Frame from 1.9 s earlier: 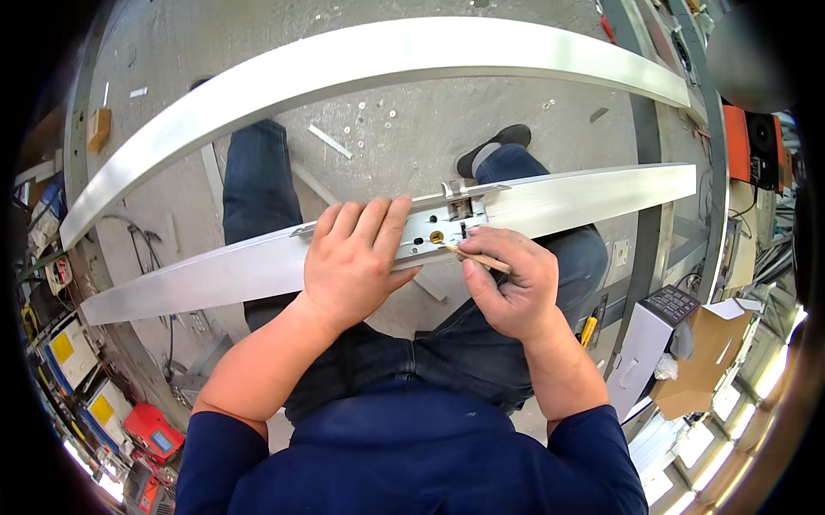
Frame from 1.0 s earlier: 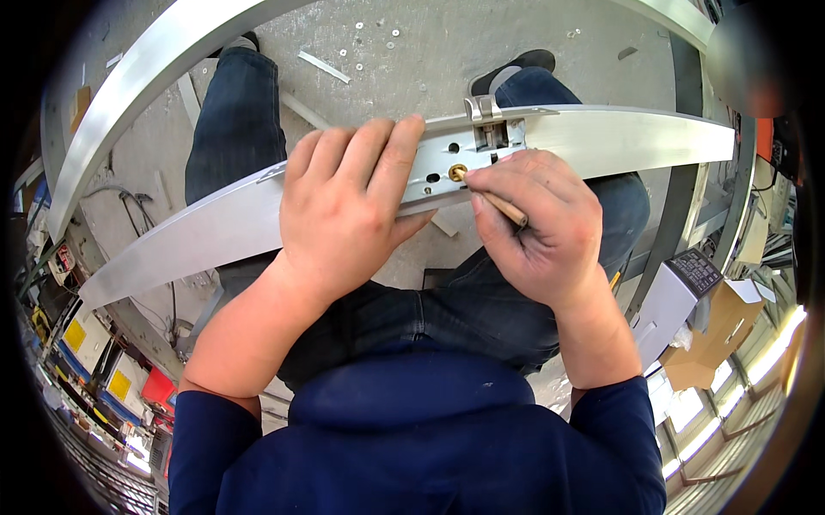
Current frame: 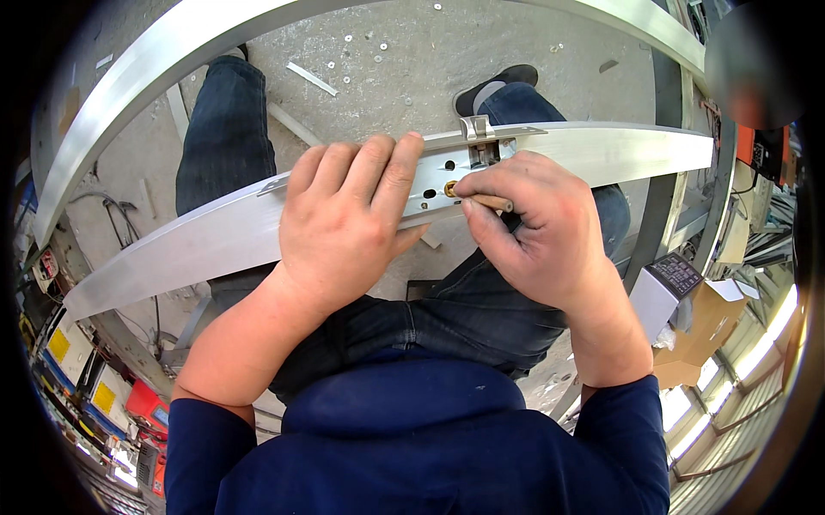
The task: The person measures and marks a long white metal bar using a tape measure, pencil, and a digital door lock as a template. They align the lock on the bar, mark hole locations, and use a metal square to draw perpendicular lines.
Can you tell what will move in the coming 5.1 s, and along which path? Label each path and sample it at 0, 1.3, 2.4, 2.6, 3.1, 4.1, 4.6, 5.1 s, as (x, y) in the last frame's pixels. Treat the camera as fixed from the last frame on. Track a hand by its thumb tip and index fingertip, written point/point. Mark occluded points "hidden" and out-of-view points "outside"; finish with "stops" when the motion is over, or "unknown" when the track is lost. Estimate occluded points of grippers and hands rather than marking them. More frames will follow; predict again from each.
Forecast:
silver mortise lock body: (412, 187) (412, 185) (403, 174) (408, 175) (408, 172) (396, 162) stops
wooden pencil: (483, 198) (502, 218) (383, 230) (388, 231) (379, 236) (393, 205) (392, 209) (385, 240)
left hand: (407, 220)/(416, 138) (405, 218)/(413, 135) (349, 226)/(332, 157) stops
right hand: (469, 207)/(471, 194) (485, 224)/(481, 197) (376, 234)/(364, 217) (380, 233)/(366, 219) (375, 227)/(355, 218) (387, 211)/(372, 203) (387, 214)/(372, 205) (394, 224)/(374, 218)

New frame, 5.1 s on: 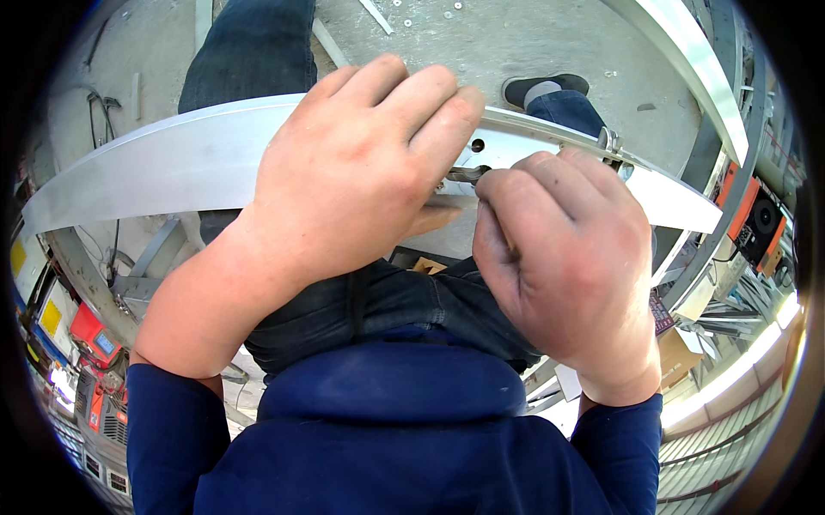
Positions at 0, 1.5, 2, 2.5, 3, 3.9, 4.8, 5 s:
silver mortise lock body: (528, 147) (526, 148) (520, 152) (522, 152) (514, 169) (501, 162) (497, 140) (509, 140)
wooden pencil: (500, 227) (527, 210) (512, 208) (474, 185) (695, 231) (603, 182) (528, 256) (511, 203)
left hand: (433, 184)/(470, 103) (443, 165)/(460, 90) (454, 183)/(471, 96) (434, 161)/(449, 88) (407, 192)/(452, 98) (486, 189)/(538, 119) (559, 184)/(567, 148) (595, 184)/(586, 162)
right hand: (510, 211)/(502, 199) (506, 207)/(502, 187) (500, 210)/(496, 188) (484, 207)/(484, 191) (689, 232)/(693, 211) (586, 230)/(611, 187) (515, 258)/(524, 237) (492, 198)/(488, 184)

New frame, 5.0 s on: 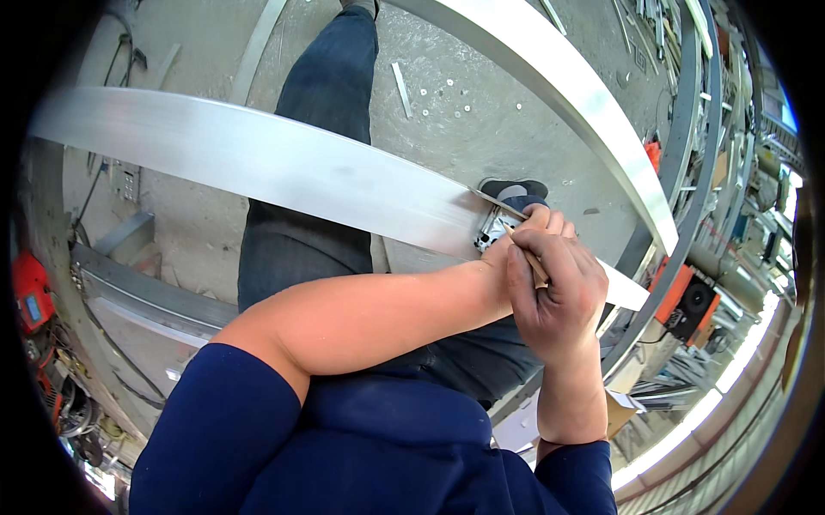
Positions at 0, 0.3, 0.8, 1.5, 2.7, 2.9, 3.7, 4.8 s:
silver mortise lock body: (500, 225) (505, 232) (505, 236) (514, 236) (492, 253) (490, 260) (502, 246) (502, 244)
wooden pencil: (528, 256) (516, 244) (515, 240) (588, 154) (462, 157) (457, 157) (590, 221) (580, 220)
left hand: (555, 259)/(550, 244) (559, 261)/(555, 246) (561, 267)/(563, 252) (552, 261)/(556, 238) (540, 254)/(569, 230) (538, 256)/(562, 235) (478, 269)/(529, 222) (483, 272)/(525, 221)
right hand: (515, 254)/(520, 244) (508, 241)/(508, 229) (508, 234)/(507, 225) (571, 159)/(570, 147) (443, 165)/(462, 175) (442, 165)/(459, 173) (591, 215)/(583, 226) (580, 224)/(576, 231)

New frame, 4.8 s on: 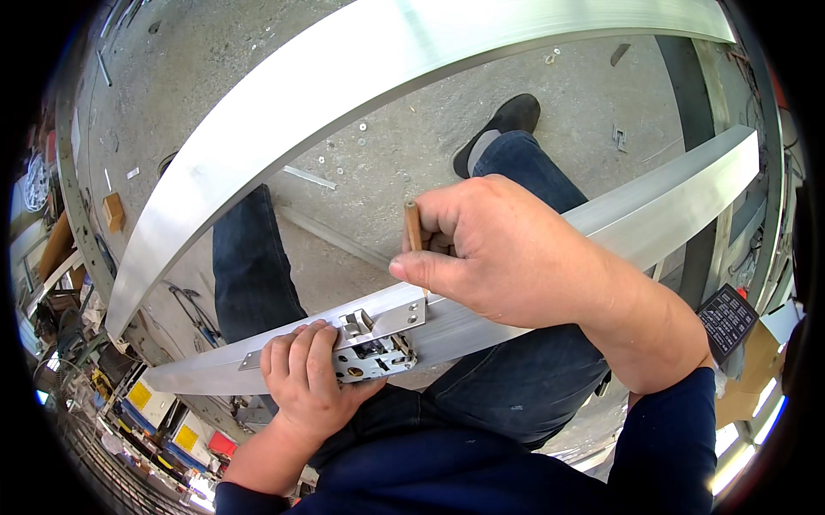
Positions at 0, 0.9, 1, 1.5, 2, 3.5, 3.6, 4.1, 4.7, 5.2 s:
silver mortise lock body: (346, 350) (369, 354) (370, 346) (333, 271) (236, 446) (304, 407) (304, 407) (300, 403) (315, 455) (315, 455)
wooden pencil: (416, 245) (440, 245) (457, 222) (497, 156) (505, 109) (616, 269) (618, 270) (637, 284) (605, 340) (588, 365)
red tape measure: hidden hidden hidden hidden hidden hidden hidden hidden (559, 397) (568, 380)
left hand: (380, 364)/(330, 328) (381, 368)/(339, 332) (381, 365)/(343, 330) (351, 349)/(287, 306) (231, 439)/(232, 429) (296, 420)/(291, 405) (295, 418)/(291, 403) (287, 410)/(272, 392) (252, 443)/(252, 443) (317, 461)/(302, 462)
right hand: (400, 269)/(429, 264) (413, 260)/(438, 264) (424, 232)/(443, 238) (459, 149)/(456, 152) (475, 108)/(468, 90) (597, 267)/(599, 239) (599, 266)/(599, 238) (633, 285)/(634, 257) (581, 382)/(597, 369) (563, 386)/(574, 367)

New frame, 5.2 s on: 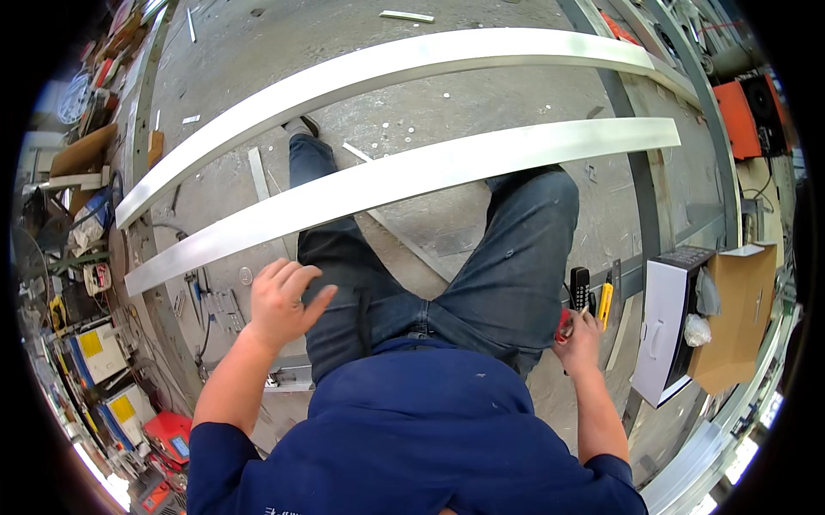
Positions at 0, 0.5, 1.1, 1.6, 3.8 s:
wooden pencil: (580, 317) (485, 271) (419, 143) (374, 154) (397, 186)
red tape measure: (563, 326) (431, 300) (361, 289) (373, 258) (387, 260)
left hand: (330, 290)/(316, 278) (445, 302)/(449, 242) (388, 266)/(402, 274) (379, 219)/(394, 239) (386, 219)/(401, 232)
right hand: (555, 341)/(569, 316) (444, 326)/(466, 277) (398, 188)/(399, 168) (368, 177)/(364, 164) (387, 189)/(383, 183)

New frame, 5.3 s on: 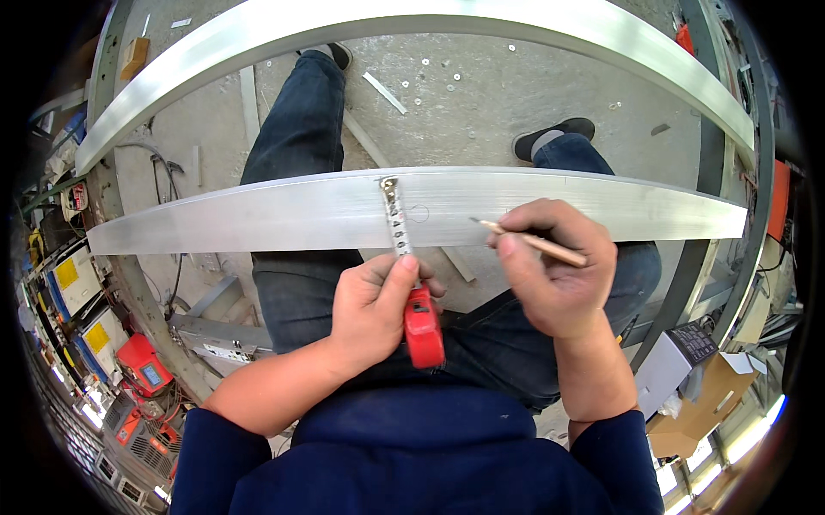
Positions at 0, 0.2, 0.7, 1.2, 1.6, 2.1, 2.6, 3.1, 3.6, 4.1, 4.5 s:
wooden pencil: (531, 242) (475, 243) (451, 239) (452, 238) (450, 238) (445, 237) (445, 237) (448, 243) (460, 243) (606, 216) (580, 223)
red tape measure: (423, 330) (416, 329) (411, 328) (410, 327) (410, 328) (413, 328) (413, 329) (413, 329) (412, 328) (441, 338) (491, 331)
left hand: (411, 257)/(431, 277) (401, 256)/(425, 276) (406, 260)/(422, 281) (403, 253)/(419, 280) (403, 253)/(420, 279) (406, 254)/(420, 279) (406, 254)/(420, 280) (405, 255)/(419, 280) (406, 255)/(419, 279) (441, 266)/(453, 288) (493, 259)/(499, 280)
right hand: (500, 239)/(503, 226) (451, 236)/(452, 227) (429, 234)/(429, 228) (430, 232)/(430, 227) (429, 232)/(429, 228) (421, 231)/(425, 226) (422, 229)/(424, 227) (427, 232)/(429, 230) (432, 228)/(435, 226) (585, 207)/(594, 185) (556, 216)/(559, 206)

